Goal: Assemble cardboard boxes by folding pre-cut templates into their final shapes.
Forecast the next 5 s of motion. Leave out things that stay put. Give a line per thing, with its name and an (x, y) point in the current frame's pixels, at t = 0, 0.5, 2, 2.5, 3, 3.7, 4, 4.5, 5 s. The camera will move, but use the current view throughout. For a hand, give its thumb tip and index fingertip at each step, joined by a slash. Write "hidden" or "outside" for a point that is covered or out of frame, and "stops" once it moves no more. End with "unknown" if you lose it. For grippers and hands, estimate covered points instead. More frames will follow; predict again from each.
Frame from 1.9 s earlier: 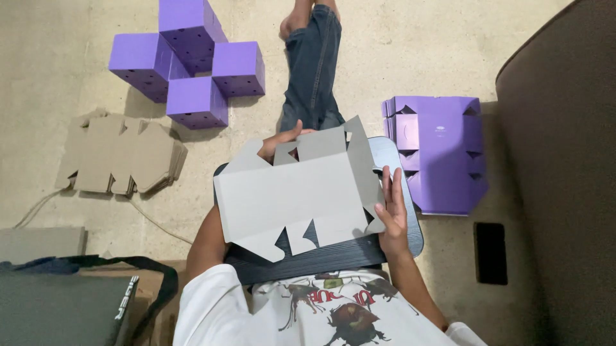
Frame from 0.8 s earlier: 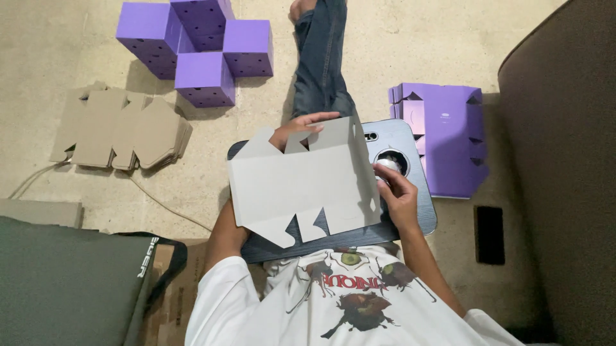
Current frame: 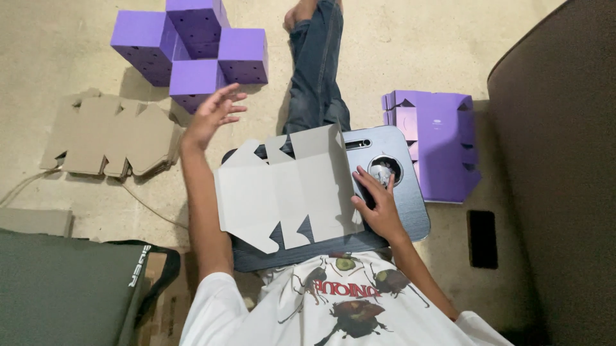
purple and grey cardboard box template: (287, 189) (281, 189) (282, 183) (301, 182) (317, 180) (321, 180) (322, 182) (321, 186) (321, 188)
left hand: (235, 104)/(239, 85) (328, 216)/(316, 175) (337, 211)/(326, 181) (362, 221)/(362, 185) (376, 228)/(382, 195) (380, 230)/(385, 200) (379, 232)/(385, 202) (376, 241)/(385, 210) (373, 246)/(384, 213)
right hand: (351, 197)/(352, 173) (336, 204)/(340, 178) (345, 200)/(345, 193) (379, 193)/(379, 173) (395, 181)/(390, 173) (401, 171)/(390, 170) (398, 167)/(389, 168) (398, 175)/(389, 179) (399, 182)/(391, 182)

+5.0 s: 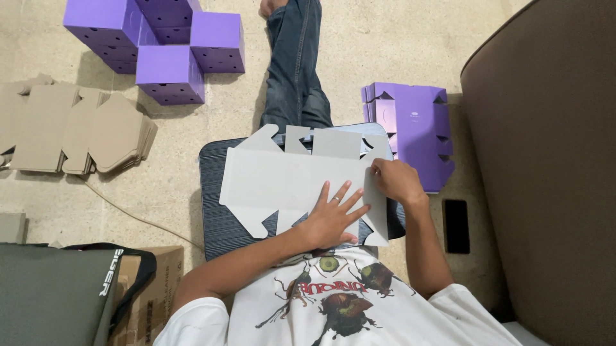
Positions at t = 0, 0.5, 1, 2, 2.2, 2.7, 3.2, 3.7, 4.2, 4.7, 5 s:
purple and grey cardboard box template: (305, 183) (305, 183) (304, 166) (303, 150) (303, 151) (301, 156) (293, 156) stops
left hand: (358, 239)/(368, 207) (363, 227)/(370, 200) (365, 202)/(362, 165) (368, 176)/(362, 144) (367, 179)/(362, 145) (367, 186)/(361, 152) (344, 163)/(333, 125) (340, 166)/(335, 126) (339, 166)/(336, 126) (340, 165)/(335, 124) (351, 179)/(350, 135)
right hand: (382, 176)/(374, 175) (378, 181)/(393, 165) (380, 171)/(385, 152) (380, 166)/(373, 166) (377, 166)/(373, 168) (380, 157)/(377, 156) (358, 148)/(349, 144) (351, 148)/(352, 146) (350, 148)/(355, 151) (365, 159)/(368, 161) (358, 171)/(364, 177)

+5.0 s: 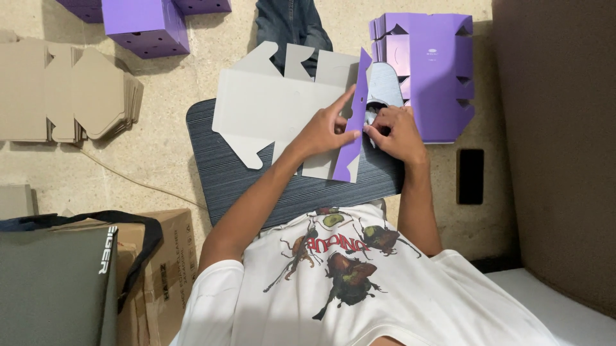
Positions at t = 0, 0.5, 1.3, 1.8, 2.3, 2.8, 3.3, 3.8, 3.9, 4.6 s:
purple and grey cardboard box template: (291, 111) (291, 112) (290, 111) (290, 112) (291, 111) (356, 65) (379, 130) (357, 127) stops
left hand: (356, 136)/(354, 85) (351, 144)/(355, 87) (351, 146)/(358, 91) (348, 145)/(358, 93) (351, 141)/(354, 97) (371, 147)/(394, 127) (301, 151)/(320, 149) (303, 134)/(314, 139) (296, 134)/(309, 143) (283, 139)/(303, 143)
right hand: (364, 126)/(371, 134) (359, 138)/(356, 130) (351, 135)/(358, 137) (374, 128)/(377, 131) (391, 123)/(394, 127) (418, 107)/(416, 112) (472, 127)/(474, 125) (491, 113)/(492, 110) (427, 110)/(420, 105) (382, 118)/(377, 107)

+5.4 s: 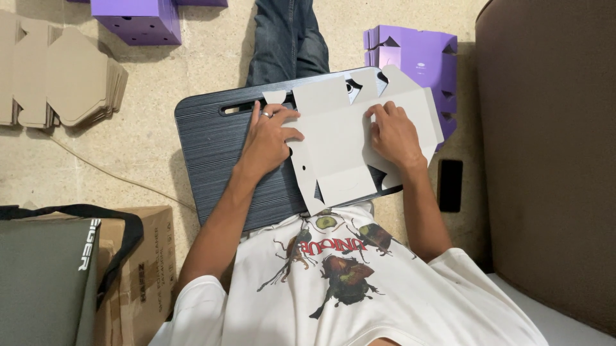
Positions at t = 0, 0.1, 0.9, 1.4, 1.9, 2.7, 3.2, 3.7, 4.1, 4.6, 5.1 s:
purple and grey cardboard box template: (354, 136) (352, 135) (343, 121) (344, 119) (338, 104) (338, 106) (339, 125) (339, 130) (341, 133) (341, 131) (333, 125)
left hand: (279, 138)/(298, 143) (277, 136)/(297, 140) (267, 134)/(292, 122) (268, 136)/(291, 121) (270, 138)/(290, 122) (275, 141)/(291, 124) (261, 138)/(288, 133) (283, 130)/(289, 127) (307, 145)/(300, 116) (303, 149)/(303, 110) (305, 128)/(308, 110)
right hand: (375, 125)/(370, 116) (374, 122)/(368, 113) (365, 109)/(360, 83) (381, 142)/(376, 119) (355, 133)/(368, 112) (355, 114)/(367, 117) (361, 131)/(370, 135) (362, 151)/(366, 146) (363, 164)/(366, 153) (420, 129)/(445, 122) (406, 140)/(408, 151)

